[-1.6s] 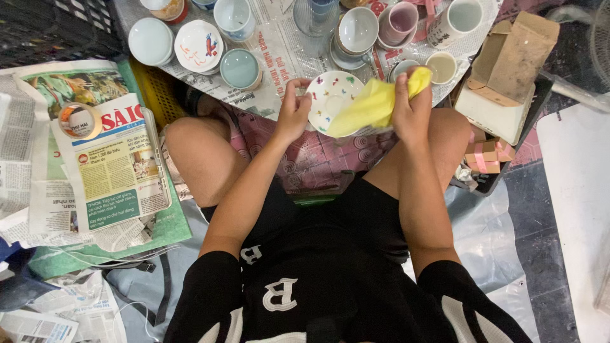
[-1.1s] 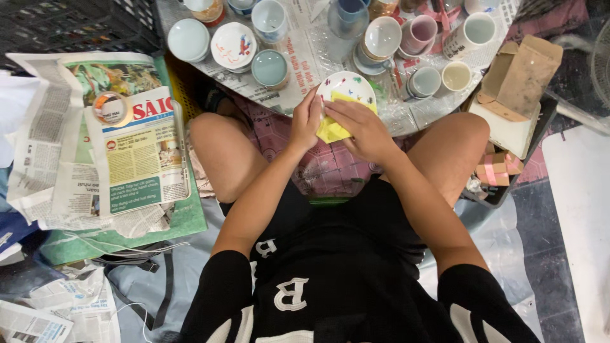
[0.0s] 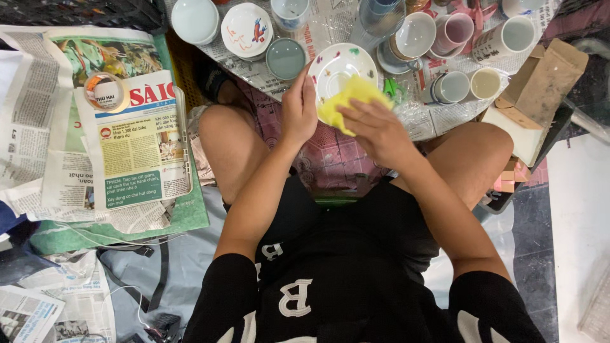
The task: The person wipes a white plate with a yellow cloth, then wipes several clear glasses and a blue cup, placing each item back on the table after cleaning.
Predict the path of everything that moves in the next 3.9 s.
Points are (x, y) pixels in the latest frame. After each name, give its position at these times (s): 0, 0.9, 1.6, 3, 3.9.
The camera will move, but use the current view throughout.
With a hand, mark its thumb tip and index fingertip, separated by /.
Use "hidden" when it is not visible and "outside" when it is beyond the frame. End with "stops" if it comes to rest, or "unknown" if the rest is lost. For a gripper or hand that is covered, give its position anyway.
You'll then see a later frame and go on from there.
white plate with colorful butterfly pattern: (344, 79) (353, 97) (340, 100) (329, 103) (321, 67)
yellow cloth: (354, 103) (355, 84) (348, 123) (351, 90) (362, 95)
left hand: (308, 79)/(312, 62) (322, 93)/(323, 76) (307, 97)/(312, 84) (297, 93)/(304, 83) (282, 68)/(288, 52)
right hand: (355, 136)/(343, 119) (362, 104)/(345, 66) (350, 145)/(335, 122) (352, 104)/(336, 77) (372, 109)/(357, 90)

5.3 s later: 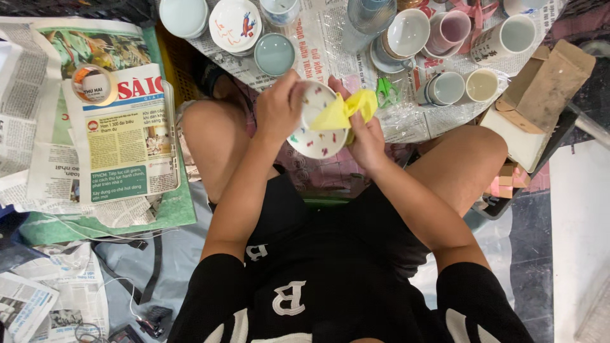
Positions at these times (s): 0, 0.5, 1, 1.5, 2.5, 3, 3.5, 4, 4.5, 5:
white plate with colorful butterfly pattern: (315, 120) (294, 108) (263, 105) (311, 109) (338, 111) (311, 87) (200, 32) (215, 25) (223, 23) (223, 23)
yellow cloth: (347, 110) (301, 149) (306, 125) (295, 159) (338, 87) (312, 113) (308, 138) (305, 143) stops
left hand: (305, 81)/(296, 87) (297, 85)/(322, 94) (275, 92)/(290, 99) (308, 85)/(314, 101) (314, 89)/(324, 82) (271, 74)/(286, 67) (159, 21)/(165, 13) (180, 7)/(180, 5) (196, 12)/(188, 8) (205, 16)/(187, 2)
right hand: (355, 109)/(339, 86) (309, 153)/(294, 143) (311, 125)/(303, 114) (310, 152)/(313, 145) (351, 90)/(358, 79) (324, 129)/(312, 114) (327, 132)/(319, 121) (321, 136)/(309, 123) (317, 139)/(305, 128) (319, 140)/(306, 129)

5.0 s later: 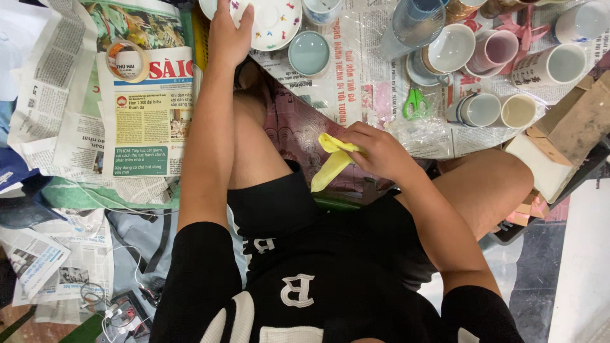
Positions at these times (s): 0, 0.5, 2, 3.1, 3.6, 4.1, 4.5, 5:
yellow cloth: (335, 158) (347, 147) (492, 126) (359, 136) (372, 105) (345, 125) (406, 102) (359, 95)
tall clear glass: (412, 29) (412, 29) (373, 82) (365, 129) (369, 106) (337, 93) (300, 79) (330, 92)
left hand: (250, 8)/outside (261, 9)/outside (346, 86)/(374, 86) (354, 107)/(378, 97) (335, 84)/(354, 62) (313, 56)/(336, 41) (260, 48)/(288, 33) (304, 65)/(324, 50)
right hand: (350, 152)/(339, 140) (365, 137)/(363, 125) (543, 114)/(567, 94) (366, 150)/(354, 118) (362, 134)/(359, 108) (351, 131)/(339, 109) (444, 94)/(434, 79) (350, 142)/(345, 121)

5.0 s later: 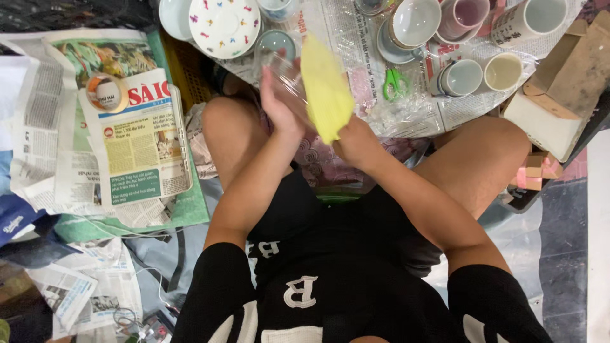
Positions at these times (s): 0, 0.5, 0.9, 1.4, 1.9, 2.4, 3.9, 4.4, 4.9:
yellow cloth: (326, 88) (339, 114) (334, 123) (387, 79) (344, 126) (344, 111) (311, 104) (331, 158) (317, 137)
tall clear glass: (295, 90) (319, 95) (265, 82) (282, 87) (317, 106) (271, 88) (297, 96) (324, 111) (320, 108)
left hand: (263, 69)/(282, 50) (296, 73)/(325, 71) (218, 64)/(241, 40) (242, 69)/(261, 53) (295, 93)/(309, 64) (227, 67)/(248, 44) (286, 84)/(297, 61) (302, 113)/(336, 83) (337, 106)/(330, 89)
right hand: (327, 136)/(317, 116) (326, 133)/(313, 116) (341, 126)/(329, 115) (353, 118)/(346, 103) (324, 138)/(314, 122) (345, 131)/(332, 113) (314, 130)/(333, 77) (346, 154)/(324, 130) (330, 135)/(350, 78)

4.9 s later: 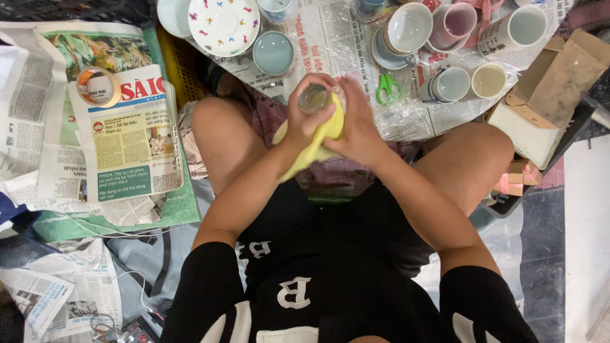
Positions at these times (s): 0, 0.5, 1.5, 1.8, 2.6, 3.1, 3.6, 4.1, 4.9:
yellow cloth: (313, 138) (326, 149) (327, 142) (329, 115) (328, 114) (321, 113) (331, 165) (323, 131) (385, 100)
tall clear glass: (315, 110) (323, 119) (326, 104) (357, 82) (354, 83) (347, 79) (337, 145) (309, 104) (351, 109)
left hand: (333, 108)/(327, 91) (338, 131)/(341, 107) (339, 115)/(322, 68) (363, 339)/(407, 340) outside (388, 242)/(412, 239) (324, 133)/(349, 111) (309, 107)/(317, 82) (322, 117)/(326, 80)
right hand: (325, 136)/(345, 80) (314, 142)/(312, 116) (324, 146)/(320, 100) (343, 123)/(342, 80) (345, 126)/(341, 87) (338, 128)/(333, 93) (331, 145)/(335, 95) (331, 141)/(329, 98) (385, 106)/(393, 89)

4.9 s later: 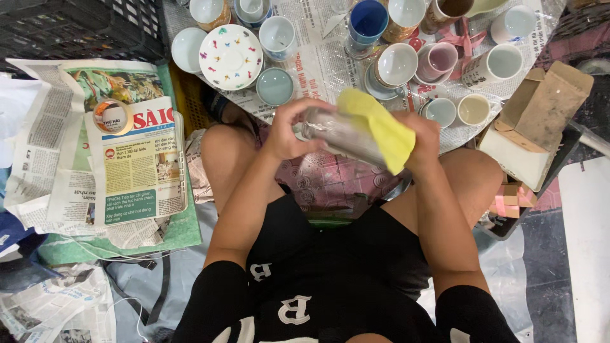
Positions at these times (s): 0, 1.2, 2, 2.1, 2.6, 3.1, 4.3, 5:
yellow cloth: (381, 129) (369, 139) (360, 142) (360, 146) (353, 141) (361, 139) (388, 105) (348, 137)
tall clear glass: (350, 136) (339, 131) (342, 127) (344, 128) (332, 141) (339, 136) (355, 103) (333, 125)
left hand: (324, 143)/(327, 110) (305, 105)/(323, 99) (317, 122)/(313, 105) (316, 125)/(314, 104) (311, 113)/(312, 120) (312, 121)/(312, 113) (301, 109)/(314, 102) (296, 129)/(309, 105)
right hand: (382, 134)/(388, 119) (370, 135)/(371, 121) (364, 129)/(358, 116) (364, 133)/(355, 118) (360, 139)/(355, 129) (361, 135)/(363, 123) (366, 123)/(369, 100) (356, 170)/(339, 131)

